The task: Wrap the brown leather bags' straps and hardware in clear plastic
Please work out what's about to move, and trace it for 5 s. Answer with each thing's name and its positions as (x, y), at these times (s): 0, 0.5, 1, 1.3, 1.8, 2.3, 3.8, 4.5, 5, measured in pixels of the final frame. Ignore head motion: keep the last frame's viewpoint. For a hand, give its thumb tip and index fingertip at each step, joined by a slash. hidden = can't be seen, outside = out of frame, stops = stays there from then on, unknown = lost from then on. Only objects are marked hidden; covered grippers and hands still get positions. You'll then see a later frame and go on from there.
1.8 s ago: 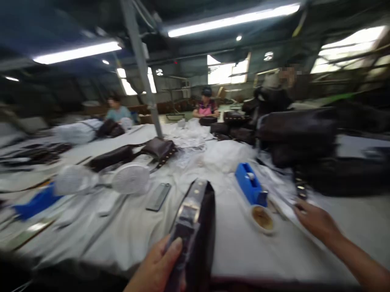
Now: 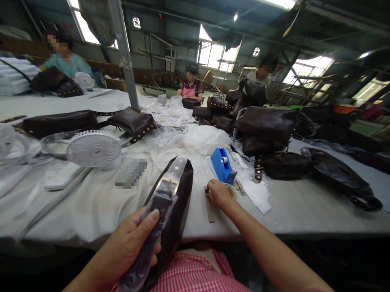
brown leather bag with plastic-wrapped strap: (165, 217) (167, 216) (168, 215) (167, 213) (172, 212) (169, 214) (140, 243) (138, 248) (137, 249)
tan paper strip: (210, 208) (209, 183) (207, 185) (207, 185) (207, 185) (207, 185) hidden hidden hidden
tan paper strip: hidden hidden (212, 193) (217, 205) (184, 213) (175, 217) (159, 233) hidden hidden
left hand: (161, 208)/(159, 227) (161, 208)/(160, 227) (161, 208)/(158, 227) (156, 204)/(154, 223) (154, 205)/(155, 221) (160, 211)/(160, 227) (158, 237)/(161, 246) (160, 237)/(157, 240) (160, 243)/(163, 244)
right hand: (209, 194)/(209, 191) (218, 178)/(218, 179) (220, 196)/(216, 192) (227, 215)/(222, 214) (198, 224)/(202, 237) (177, 217)/(182, 225) (151, 227)/(152, 239) (144, 232)/(143, 243) (152, 232)/(142, 238)

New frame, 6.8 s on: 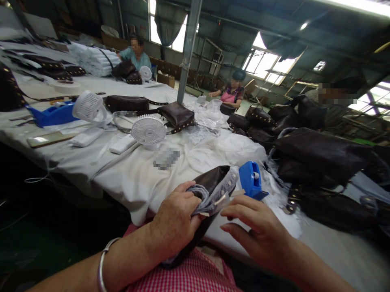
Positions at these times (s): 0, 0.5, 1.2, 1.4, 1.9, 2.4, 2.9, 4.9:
brown leather bag with plastic-wrapped strap: (202, 203) (201, 205) (201, 205) (201, 206) (198, 210) (200, 209) (198, 207) (208, 204)
tan paper strip: (204, 214) hidden hidden hidden hidden hidden hidden (227, 215)
left hand: (204, 212)/(204, 216) (204, 216)/(210, 208) (203, 217)/(200, 211) (203, 219)/(201, 213) (205, 223)/(201, 211) (207, 213)/(207, 211) (206, 217)/(207, 213) (208, 214)/(213, 211)
right hand: (223, 231)/(218, 227) (206, 220)/(198, 208) (204, 219)/(198, 211) (204, 218)/(202, 214) (205, 215)/(205, 217) (214, 212)/(207, 204) (210, 214)/(205, 215) unknown

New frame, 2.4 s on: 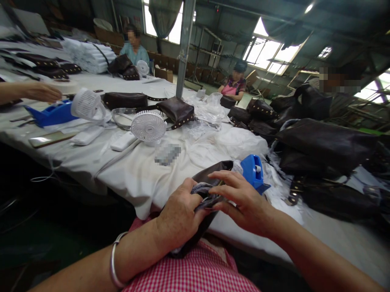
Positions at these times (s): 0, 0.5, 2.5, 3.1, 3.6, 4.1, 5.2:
brown leather bag with plastic-wrapped strap: (201, 201) (199, 199) (209, 196) (207, 195) (213, 193) (223, 195) (221, 196)
left hand: (208, 205)/(209, 203) (208, 208)/(208, 205) (210, 206)/(215, 203) (215, 211)/(219, 206) (216, 210)/(219, 206) (219, 209)/(226, 200) (217, 206)/(218, 209)
right hand: (215, 203)/(208, 197) (211, 205)/(207, 207) unknown

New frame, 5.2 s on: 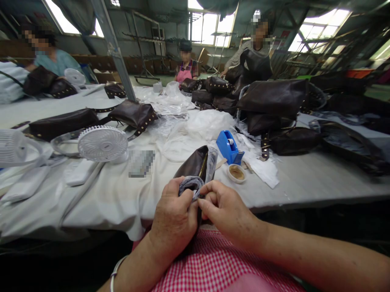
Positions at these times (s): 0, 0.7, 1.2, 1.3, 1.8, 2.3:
brown leather bag with plastic-wrapped strap: (194, 187) (188, 195) (186, 195) (185, 195) (185, 196) (183, 197)
left hand: (192, 199)/(195, 200) (183, 195)/(188, 192) (179, 193)/(184, 190) (179, 192)/(183, 189) (179, 189)/(181, 187) (176, 184)/(178, 186)
right hand: (200, 202)/(199, 197) (194, 196)/(197, 199) (188, 192)/(194, 198) (187, 191)/(193, 197) (183, 191)/(191, 197) (185, 194)/(186, 194)

